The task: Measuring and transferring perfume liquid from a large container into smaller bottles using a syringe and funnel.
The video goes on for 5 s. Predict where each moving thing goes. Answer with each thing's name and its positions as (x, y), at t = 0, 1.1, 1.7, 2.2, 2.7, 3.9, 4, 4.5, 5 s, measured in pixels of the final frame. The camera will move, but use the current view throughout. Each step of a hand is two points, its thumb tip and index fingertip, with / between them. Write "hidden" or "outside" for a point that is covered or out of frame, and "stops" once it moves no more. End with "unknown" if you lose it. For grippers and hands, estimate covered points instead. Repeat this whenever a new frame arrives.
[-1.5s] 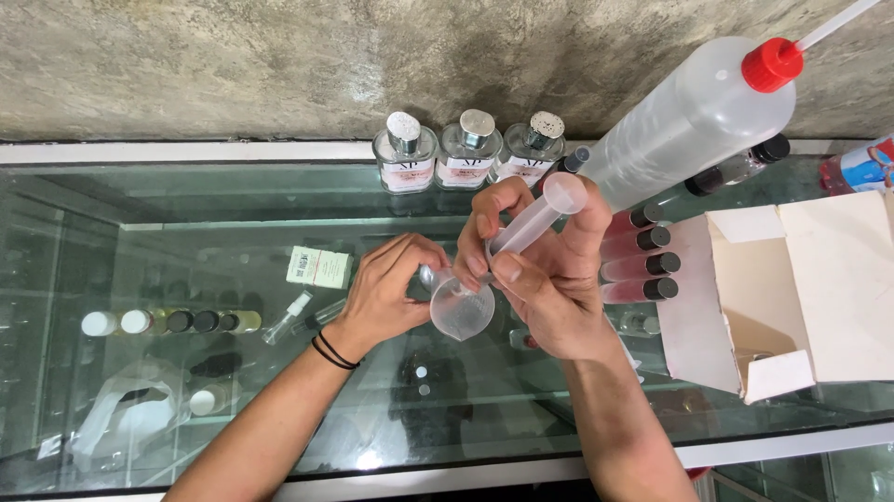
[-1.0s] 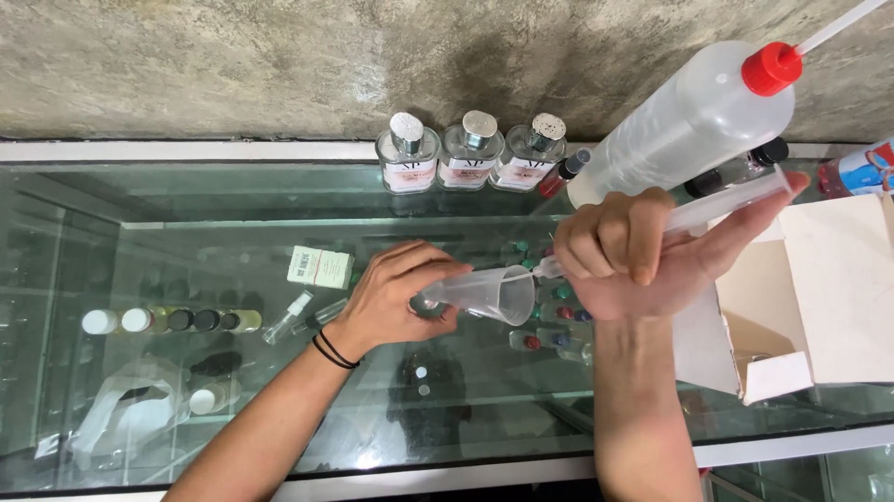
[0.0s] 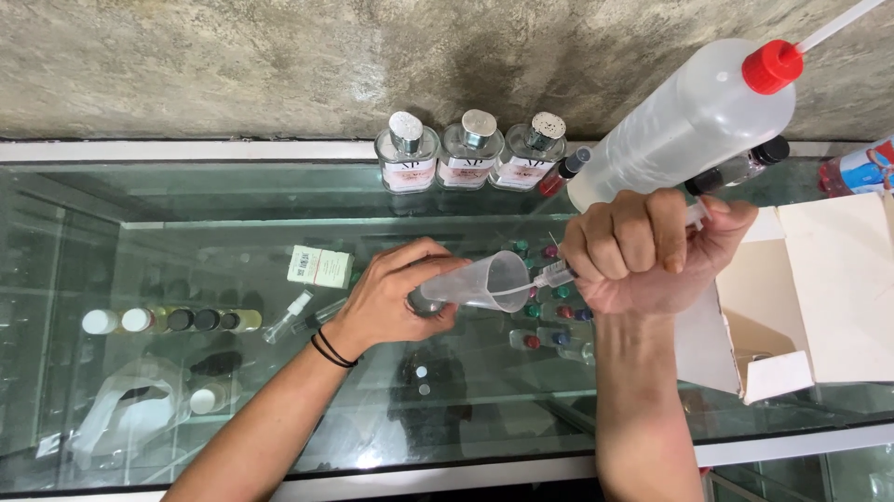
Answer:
clear plastic syringe with long tube: (622, 245) (520, 216) (515, 218) (564, 206) (557, 222) (538, 223) (541, 219) (680, 203) (517, 237)
clear conical measuring cup: (472, 284) (456, 272) (459, 275) (462, 278) (463, 280) (462, 279) (462, 277) (460, 277) (454, 272)
left hand: (454, 300)/(467, 262) (455, 286)/(463, 257) (456, 293)/(465, 258) (462, 299)/(468, 252) (463, 301)/(469, 253) (460, 299)/(466, 258) (460, 298)/(466, 257) (456, 295)/(468, 261) (447, 290)/(442, 273)
right hand: (711, 205)/(668, 263) (555, 193)/(556, 175) (539, 208)/(554, 168) (587, 199)/(671, 110) (590, 202)/(606, 180) (504, 233)/(542, 197) (514, 221)/(548, 196) (660, 194)/(703, 178) (518, 249)/(530, 276)

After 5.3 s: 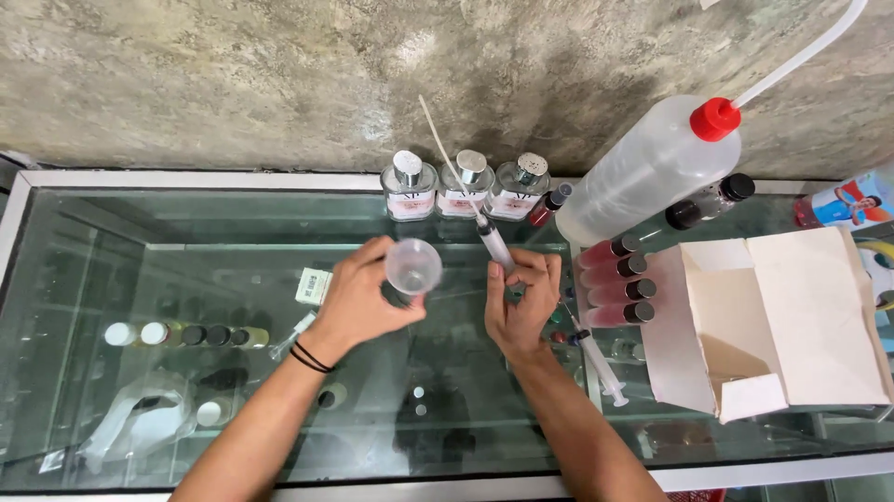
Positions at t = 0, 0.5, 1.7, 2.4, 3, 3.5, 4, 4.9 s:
clear plastic syringe with long tube: (496, 247) (493, 244) (492, 307) (461, 297) (474, 306) (482, 313) (477, 293) (474, 277)
clear conical measuring cup: (411, 272) (351, 189) (352, 179) stops
left hand: (420, 293)/(406, 276) (368, 223)/(351, 207) (491, 310)/(509, 308) (451, 282)/(457, 331) (478, 309)/(501, 330) (494, 329)/(509, 344) (480, 295)/(496, 302) (472, 261)/(490, 264)
right hand: (500, 260)/(509, 287) (494, 257)/(504, 284) (494, 371)/(485, 364) (497, 424)/(462, 426) (503, 412)/(473, 420) (514, 423)/(486, 427) (511, 409)/(488, 412) (514, 378)/(474, 376)

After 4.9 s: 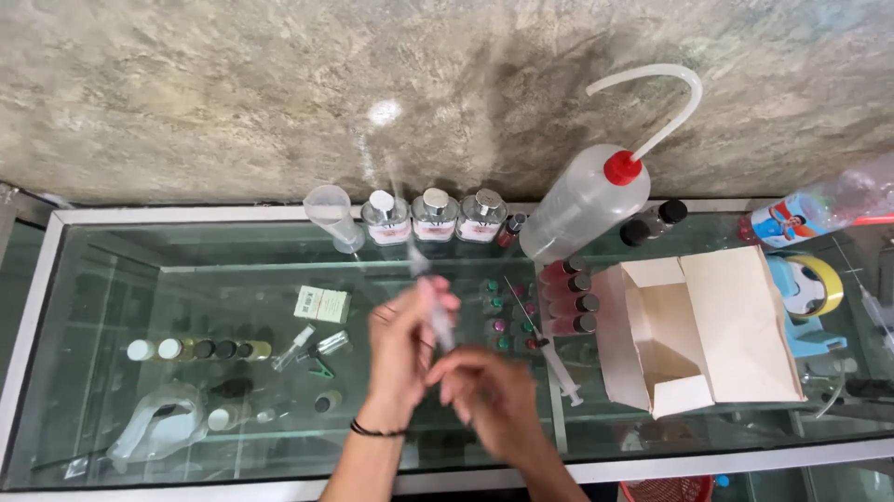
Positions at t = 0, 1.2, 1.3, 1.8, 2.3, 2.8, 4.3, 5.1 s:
clear plastic syringe with long tube: (432, 300) (431, 285) (442, 306) (448, 310) (447, 303) (445, 318) (418, 279) (415, 293)
left hand: (430, 286)/(448, 287) (436, 274)/(447, 275) (446, 293)/(458, 294) (453, 305)/(467, 300) (451, 293)/(465, 287) (446, 295)/(463, 291) (414, 247)/(435, 246) (408, 258)/(429, 252)
right hand: (462, 380)/(430, 380) (443, 398)/(431, 386) (435, 390)/(421, 372) (442, 392)/(435, 377) (443, 380)/(437, 362) (447, 396)/(444, 383) (426, 433)/(417, 418) (434, 432)/(410, 402)

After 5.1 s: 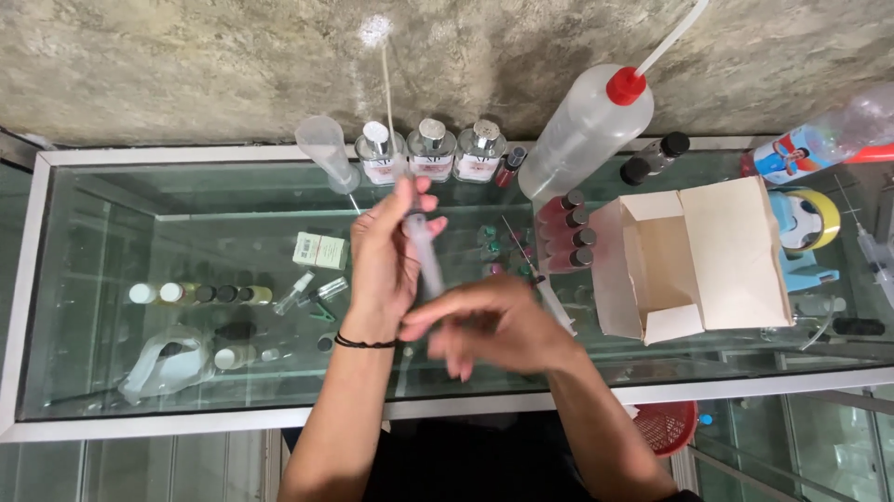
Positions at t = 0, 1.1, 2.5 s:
clear plastic syringe with long tube: (412, 216) (440, 228) (442, 240)
left hand: (404, 184)/(425, 181) (446, 222)/(465, 226) (438, 226)/(462, 230)
right hand: (432, 345)/(408, 316) (444, 314)/(436, 313) (443, 312)/(440, 299)

